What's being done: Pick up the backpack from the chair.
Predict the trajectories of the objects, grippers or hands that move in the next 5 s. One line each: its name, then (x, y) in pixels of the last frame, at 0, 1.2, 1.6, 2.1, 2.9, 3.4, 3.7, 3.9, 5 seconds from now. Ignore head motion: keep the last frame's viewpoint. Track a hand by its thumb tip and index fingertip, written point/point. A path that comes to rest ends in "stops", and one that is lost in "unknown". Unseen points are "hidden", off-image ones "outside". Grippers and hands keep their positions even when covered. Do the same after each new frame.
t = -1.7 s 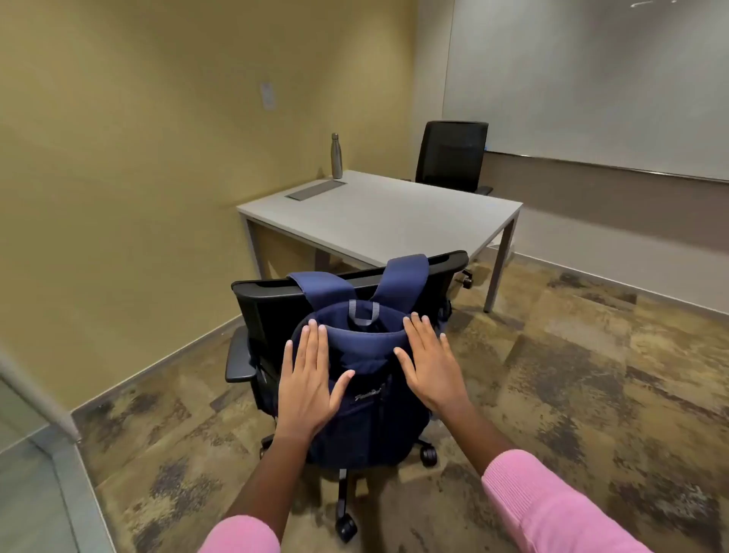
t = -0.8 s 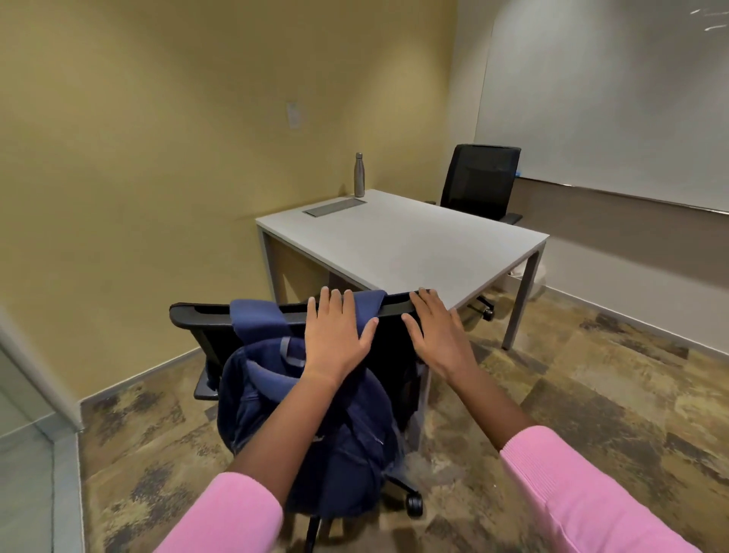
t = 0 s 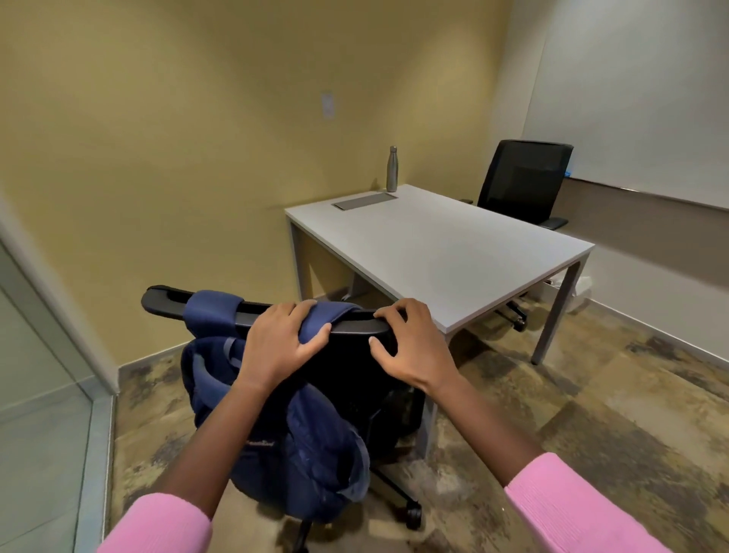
navy blue backpack: (279, 439) (217, 411) (223, 411) (233, 425) (232, 437) (241, 449) (259, 460) (272, 463) (261, 448)
black office chair: (336, 388) (284, 378) (284, 383) (299, 392) (294, 359) stops
left hand: (327, 323)/(312, 305) (258, 309)/(253, 300) (264, 313)/(260, 301) (281, 327)/(282, 303) (253, 381)/(257, 321) (204, 422)/(242, 355) (234, 401)/(277, 355) (259, 403)/(300, 356) (247, 306)/(264, 308)
right hand: (371, 336)/(378, 311) (307, 301)/(300, 313) (309, 301)/(311, 305) (299, 335)/(316, 292) (311, 341)/(307, 315) (345, 358)/(332, 327) (376, 401)/(362, 357) (315, 443)/(337, 379) (295, 408)/(306, 404)

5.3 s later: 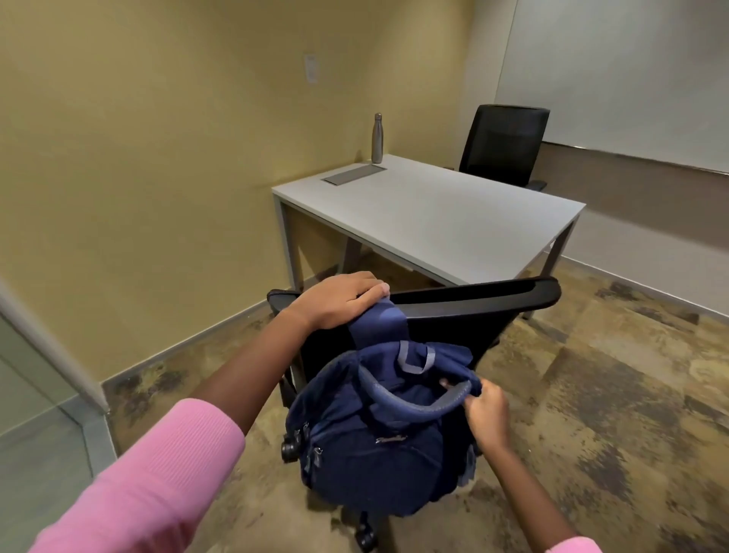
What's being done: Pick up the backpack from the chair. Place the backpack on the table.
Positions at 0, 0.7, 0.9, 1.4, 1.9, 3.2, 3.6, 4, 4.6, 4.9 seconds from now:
navy blue backpack: (385, 439) (353, 439) (332, 446) (237, 441) (157, 411) (150, 270) (145, 242) (179, 195) (242, 146) (267, 131)
left hand: (383, 286)/(388, 299) (275, 263)/(278, 278) (235, 283)/(249, 292) (167, 376)/(157, 359) (76, 361)/(66, 345) (94, 209)/(95, 207) (99, 192)/(101, 194) (131, 150)/(131, 153) (203, 97)/(203, 101) (231, 86)/(230, 88)
right hand: (452, 388)/(450, 383) (412, 356)/(409, 362) (385, 349)/(384, 369) (283, 350)/(280, 369) (200, 320)/(190, 328) (197, 248)/(219, 235) (202, 233)/(202, 228) (224, 179)/(221, 177) (274, 121)/(276, 119) (296, 105)/(298, 104)

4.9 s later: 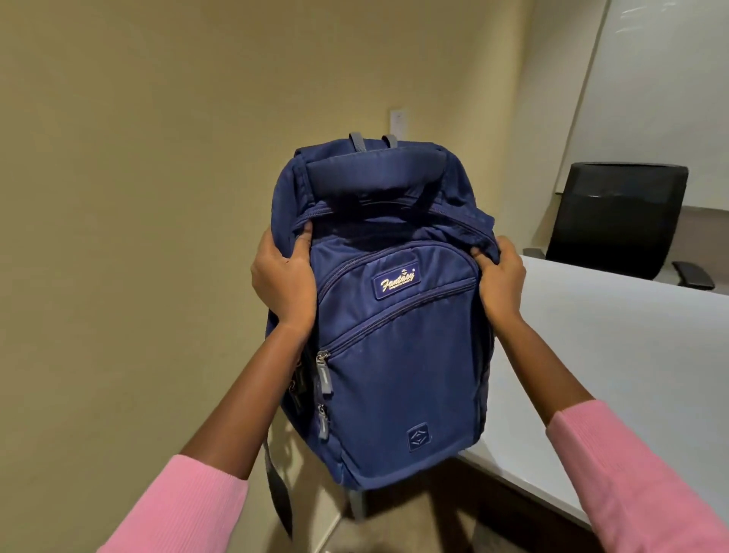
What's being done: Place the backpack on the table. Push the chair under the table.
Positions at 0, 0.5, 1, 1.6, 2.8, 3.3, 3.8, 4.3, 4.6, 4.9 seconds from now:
navy blue backpack: (387, 317) (392, 266) (383, 276) stops
left hand: (297, 224)/(286, 224) (334, 207)/(322, 208) (337, 224)/(327, 227) (397, 298)/(385, 263) (407, 343)/(391, 315) (411, 399)/(395, 366) (427, 419)/(408, 381) outside/(429, 495) outside outside
right hand: (476, 247)/(474, 241) (437, 204)/(436, 206) (416, 216)/(416, 220) (423, 263)/(430, 253) (419, 325)/(437, 318) (434, 363)/(448, 347) (452, 416)/(469, 391) (500, 546)/(515, 504) outside outside

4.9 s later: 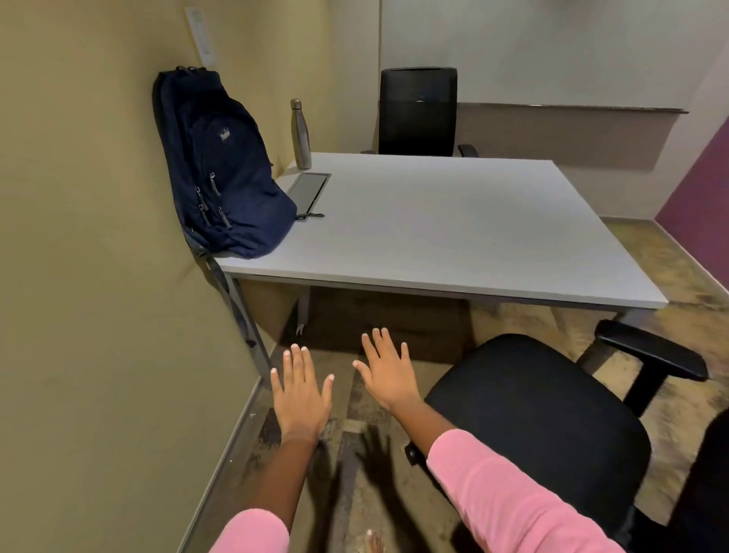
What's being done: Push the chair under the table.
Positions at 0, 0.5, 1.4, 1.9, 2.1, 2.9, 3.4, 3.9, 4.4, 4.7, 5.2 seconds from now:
black office chair: (569, 445) (569, 445) (569, 445) (569, 445) (569, 445) outside outside outside outside outside outside
left hand: (330, 372)/(301, 344) (404, 411)/(367, 380) (565, 545)/(502, 530) outside/(669, 552) outside outside outside outside outside outside outside/(708, 353)
right hand: (356, 359)/(365, 332) (426, 409)/(427, 373) (570, 522)/(531, 466) outside/(668, 476) outside outside outside outside outside outside outside

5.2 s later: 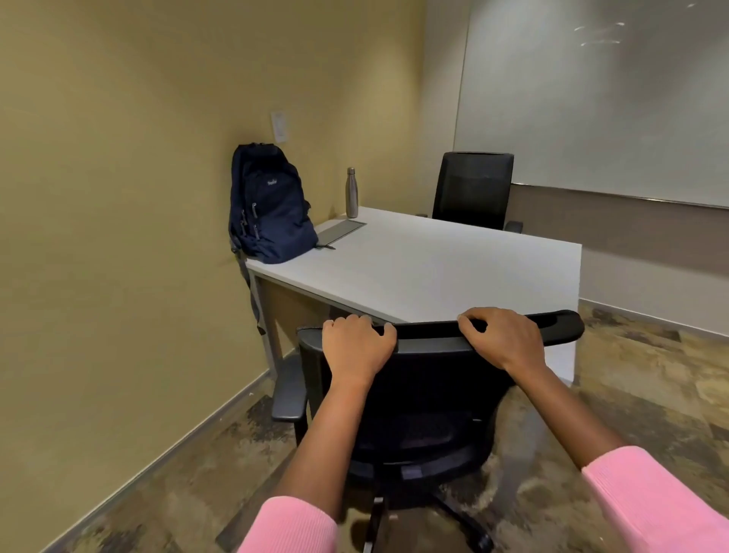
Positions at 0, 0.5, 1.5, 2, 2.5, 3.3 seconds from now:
black office chair: (419, 408) (400, 378) (361, 362) (343, 370) (341, 369) (352, 334)
left hand: (384, 317)/(365, 331) (359, 283)/(345, 295) (292, 250)/(283, 264) (264, 254)/(245, 271) (263, 249)/(257, 266) (288, 226)/(286, 239)
right hand: (461, 313)/(457, 316) (412, 284)/(419, 285) (332, 269)/(356, 281) (304, 274)/(327, 288) (310, 261)/(320, 284) (336, 238)/(340, 260)

